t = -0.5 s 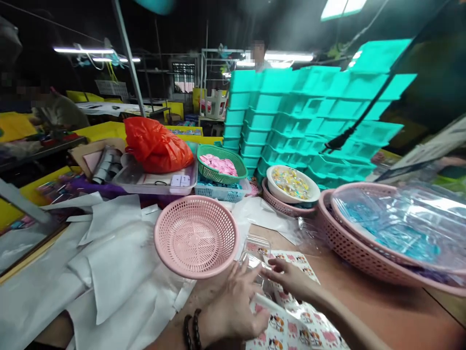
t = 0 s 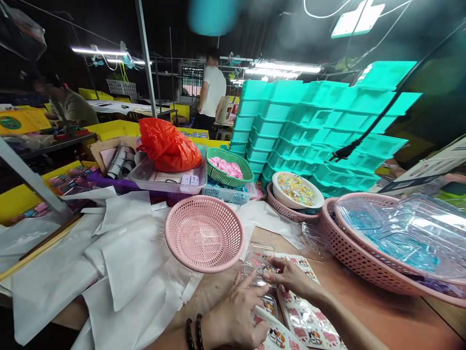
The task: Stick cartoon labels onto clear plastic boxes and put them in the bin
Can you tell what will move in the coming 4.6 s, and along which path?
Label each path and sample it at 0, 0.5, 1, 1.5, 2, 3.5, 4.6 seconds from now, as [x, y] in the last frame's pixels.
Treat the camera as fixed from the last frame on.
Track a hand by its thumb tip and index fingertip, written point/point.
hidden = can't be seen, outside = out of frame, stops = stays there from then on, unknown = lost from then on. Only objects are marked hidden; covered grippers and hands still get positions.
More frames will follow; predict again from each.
cartoon label sheet: [275, 333] [274, 328] [272, 336] [274, 343] [273, 349] outside outside
cartoon label: [261, 267] [260, 264] [258, 264] hidden hidden [258, 307] [258, 307]
cartoon label: hidden hidden hidden hidden hidden outside [257, 262]
left hand: [267, 334]/[273, 326] [264, 326]/[269, 319] [264, 327]/[271, 316] [261, 324]/[270, 320] [260, 326]/[261, 324] outside/[266, 343] [263, 337]/[257, 328]
right hand: [260, 272]/[265, 275] [263, 276]/[262, 276] [263, 276]/[255, 268] [266, 279]/[255, 260] unknown

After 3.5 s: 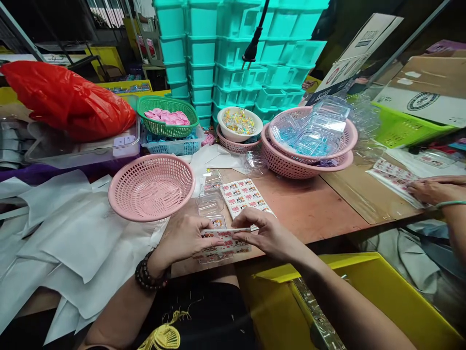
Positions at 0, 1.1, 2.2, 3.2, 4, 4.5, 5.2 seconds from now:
cartoon label sheet: [222, 244] [223, 247] [223, 252] [222, 251] [221, 249] [220, 249] [132, 236]
clear plastic clamshell box: [210, 201] [210, 201] [210, 201] [210, 201] [210, 201] [209, 194] [222, 197]
cartoon label: [229, 233] [208, 192] [207, 195] [208, 195] [210, 199] [213, 198] [226, 197]
left hand: [224, 239]/[214, 239] [214, 237]/[211, 234] [212, 237]/[212, 232] [212, 236]/[213, 229] [212, 234]/[212, 227] [212, 236]/[212, 228] [120, 222]/[111, 217]
right hand: [231, 235]/[236, 235] [205, 191]/[216, 192] [211, 192]/[214, 192] [211, 194]/[215, 194] [217, 195]/[217, 200] [224, 192]/[222, 196] [229, 203]/[236, 196]

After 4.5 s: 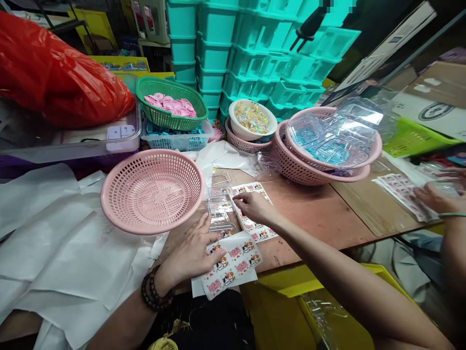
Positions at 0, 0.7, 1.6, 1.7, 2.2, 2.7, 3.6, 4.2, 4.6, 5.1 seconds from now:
cartoon label sheet: [229, 264] [130, 255] [170, 197] stops
clear plastic clamshell box: [221, 202] [236, 208] [229, 268] [227, 266] [229, 276] [228, 277] [219, 259] [229, 278] stops
cartoon label: [221, 204] [239, 206] [230, 267] [229, 262] [232, 273] [233, 275] [223, 259] [231, 267] stops
left hand: [224, 253]/[222, 241] [116, 246]/[104, 235] [226, 261]/[213, 239] [221, 255]/[209, 238] [220, 265]/[207, 245] [215, 262]/[209, 249] [211, 243]/[203, 230] [231, 257]/[228, 250] stops
right hand: [236, 200]/[232, 203] [244, 214]/[248, 205] [252, 290]/[244, 252] [248, 282]/[244, 251] [244, 279]/[248, 249] [244, 274]/[249, 238] [251, 280]/[246, 270] [262, 287]/[243, 277] [263, 293]/[246, 281] [265, 294]/[253, 292]

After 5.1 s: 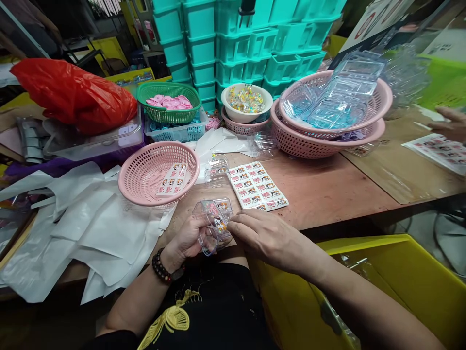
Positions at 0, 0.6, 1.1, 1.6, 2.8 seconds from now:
clear plastic clamshell box: [213, 227] [210, 240] [216, 255] [207, 256] [199, 273]
cartoon label: [218, 224] hidden hidden [205, 248] hidden
left hand: [217, 217]/[222, 214] [209, 218]/[210, 195] [218, 238]/[227, 226] [207, 241]/[213, 229] [212, 261]/[218, 257]
right hand: [234, 230]/[231, 234] [238, 240]/[236, 246] [225, 242]/[227, 247] [223, 249]/[217, 249] [218, 261]/[217, 264]

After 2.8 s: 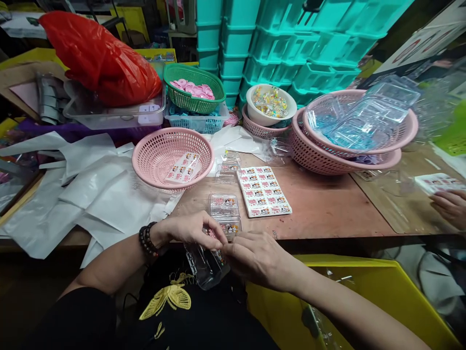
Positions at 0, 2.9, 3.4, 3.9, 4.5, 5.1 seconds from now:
clear plastic clamshell box: [207, 260] hidden hidden [178, 179] [197, 188] [192, 185]

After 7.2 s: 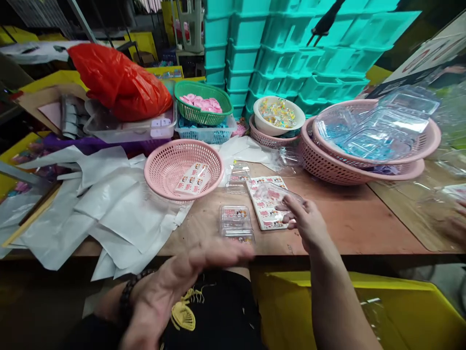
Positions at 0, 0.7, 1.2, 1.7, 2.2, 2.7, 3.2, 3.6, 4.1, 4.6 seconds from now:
cartoon label sheet: [193, 179] [193, 179] [193, 179] [193, 183] [184, 184] [212, 213] [216, 233] [215, 273] [218, 270] [217, 269]
clear plastic clamshell box: [275, 196] [242, 207] [235, 201] stops
cartoon label: hidden hidden hidden hidden hidden hidden [254, 198] [245, 220] [237, 222] [235, 222]
right hand: [279, 195]/[281, 202] [242, 219]/[237, 212] [242, 205]/[238, 203] [194, 178]/[183, 175] [196, 188]/[199, 186] [212, 188]/[211, 187] [260, 201]/[259, 197] [251, 217]/[259, 224] [238, 219]/[247, 223] [234, 219]/[246, 222]

